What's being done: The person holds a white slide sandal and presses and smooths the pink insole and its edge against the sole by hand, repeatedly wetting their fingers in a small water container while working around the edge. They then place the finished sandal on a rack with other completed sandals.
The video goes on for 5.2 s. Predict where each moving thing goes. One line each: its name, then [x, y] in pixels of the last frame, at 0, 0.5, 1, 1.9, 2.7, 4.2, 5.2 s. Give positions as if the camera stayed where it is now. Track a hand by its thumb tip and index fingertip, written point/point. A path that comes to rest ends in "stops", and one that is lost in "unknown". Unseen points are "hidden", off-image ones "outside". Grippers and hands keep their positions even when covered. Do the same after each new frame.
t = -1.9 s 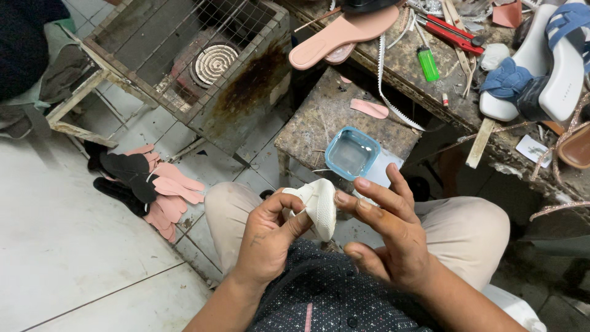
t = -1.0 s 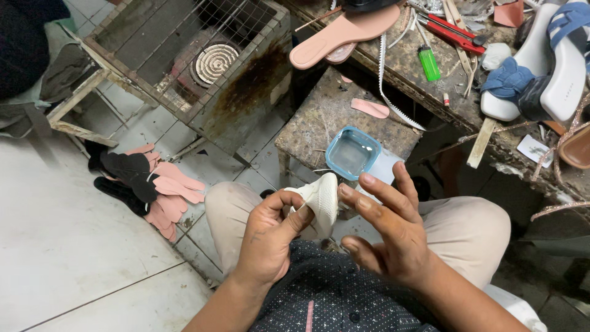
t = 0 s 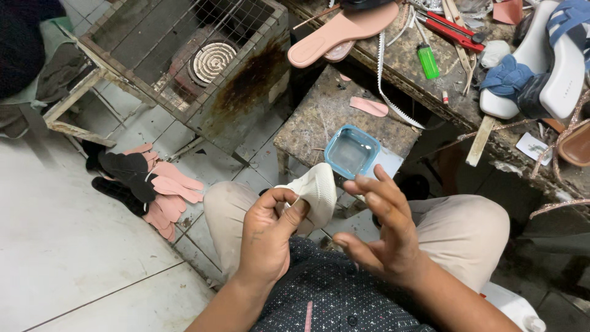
white slide sandal with pink underside: [314, 195] [340, 175] [322, 174] [295, 200] [308, 203] [304, 212] [300, 217]
left hand: [299, 204]/[297, 201] [312, 215]/[278, 183] [317, 213]/[315, 198] [266, 214]/[276, 211] [288, 234]/[297, 218] [279, 228]/[287, 229] [279, 229]/[287, 229]
right hand: [334, 239]/[371, 195] [376, 184]/[425, 132] [358, 175]/[389, 130] [363, 194]/[371, 158] [365, 235]/[386, 162] [348, 219]/[370, 170] [341, 222]/[354, 180]

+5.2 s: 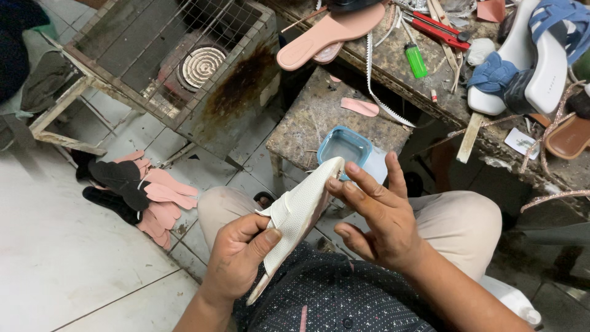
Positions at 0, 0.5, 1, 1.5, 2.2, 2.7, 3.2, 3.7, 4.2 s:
white slide sandal with pink underside: [295, 219] [289, 215] [276, 216] [292, 212] [303, 208] [301, 210] [302, 212] stops
left hand: [274, 233]/[282, 232] [268, 221]/[277, 217] [247, 204]/[263, 202] [271, 203]/[283, 205] [285, 218]/[293, 216] [286, 222]/[294, 218] [284, 216]/[294, 216] stops
right hand: [336, 223]/[347, 181] [335, 218]/[338, 181] [342, 183]/[347, 153] [361, 217]/[361, 161] [338, 242]/[362, 173] [327, 241]/[354, 175] [337, 240]/[347, 180] [329, 237]/[337, 186] [334, 223]/[349, 181]

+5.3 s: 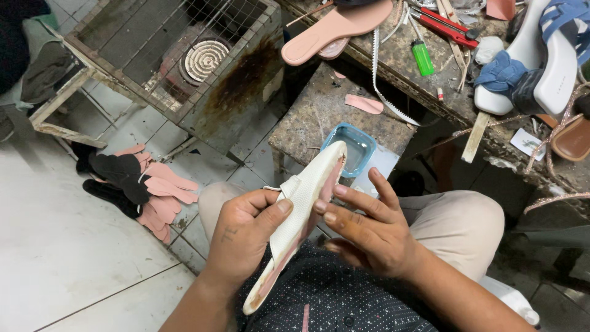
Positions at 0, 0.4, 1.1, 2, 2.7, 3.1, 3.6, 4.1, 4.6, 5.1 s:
white slide sandal with pink underside: [299, 214] [299, 216] [302, 214] [302, 208] [305, 211] [309, 203] [284, 199] [273, 202] [296, 214] [299, 207]
left hand: [287, 205]/[296, 205] [289, 201]/[298, 206] [284, 192]/[294, 195] [287, 189]/[296, 191] [289, 193]/[298, 196] [283, 186]/[295, 183] [254, 187]/[276, 183] [242, 195]/[264, 189] [270, 206]/[282, 204] [272, 195]/[291, 195]
right hand: [324, 242]/[327, 210] [324, 235]/[324, 206] [326, 234]/[322, 219] [328, 225]/[319, 206] [331, 209]/[330, 192] [327, 233]/[329, 214] [349, 179]/[357, 148] [349, 183]/[352, 159] [353, 187]/[352, 157] [327, 239]/[320, 200]

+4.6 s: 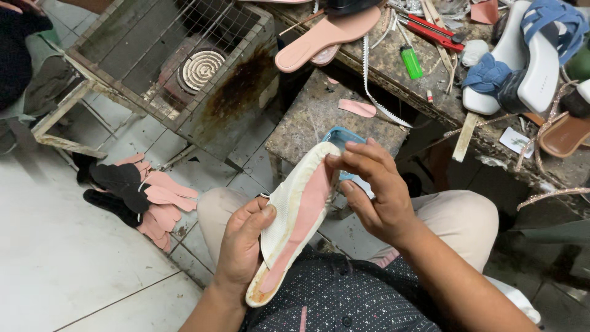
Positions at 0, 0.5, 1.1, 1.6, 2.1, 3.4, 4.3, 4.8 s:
white slide sandal with pink underside: [293, 217] [295, 210] [276, 197] [287, 198] [310, 203] [320, 199] [318, 192] [314, 179]
left hand: [267, 209]/[279, 207] [268, 198]/[287, 198] [247, 190]/[261, 183] [263, 189]/[270, 184] [289, 186]/[298, 184] [304, 196]/[313, 193] [307, 195]/[313, 193] [299, 186]/[305, 187]
right hand: [347, 188]/[346, 159] [324, 241]/[316, 202] [339, 180]/[345, 153] [353, 189]/[353, 164] [334, 256]/[339, 186] [347, 268]/[346, 199] [352, 260]/[347, 200] [354, 280]/[342, 219]

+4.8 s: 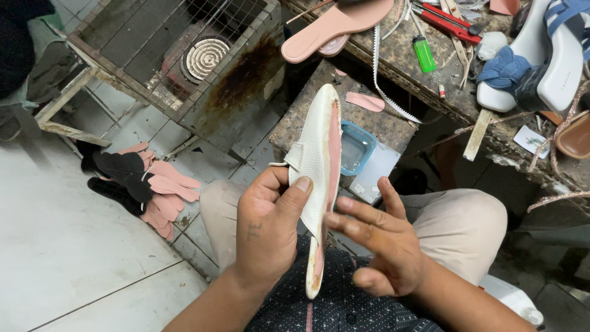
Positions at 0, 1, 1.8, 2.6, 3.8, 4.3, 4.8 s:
white slide sandal with pink underside: [319, 175] [317, 172] [317, 169] [314, 162] [293, 148] [325, 188] [318, 164]
left hand: [303, 182]/[309, 183] [305, 180]/[311, 183] [305, 180]/[311, 181] [310, 182]/[312, 183] [299, 174]/[296, 173] [302, 181]/[311, 180] [295, 161]/[305, 161]
right hand: [358, 279]/[347, 217] [334, 287]/[338, 196] [364, 292]/[354, 220] [355, 281]/[347, 216] [329, 250]/[334, 225] [339, 239]/[345, 203] [334, 238]/[333, 182]

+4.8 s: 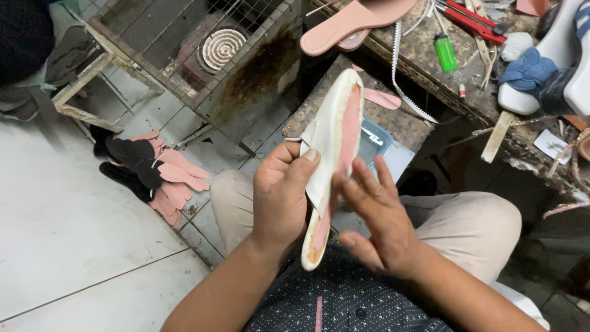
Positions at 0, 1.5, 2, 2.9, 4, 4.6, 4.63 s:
white slide sandal with pink underside: [333, 159] [319, 155] [271, 172] [305, 196] [408, 97] [422, 118] [453, 116]
left hand: [309, 154]/[320, 154] [287, 146]/[311, 134] [237, 171]/[257, 155] [277, 181]/[296, 172] [381, 116]/[390, 99] [347, 167]/[368, 158] [347, 167]/[370, 157]
right hand: [344, 233]/[347, 177] [320, 239]/[317, 194] [354, 172]/[366, 135] [383, 182]/[387, 143] [437, 217]/[469, 153] [446, 229]/[497, 173] [461, 230]/[518, 177]

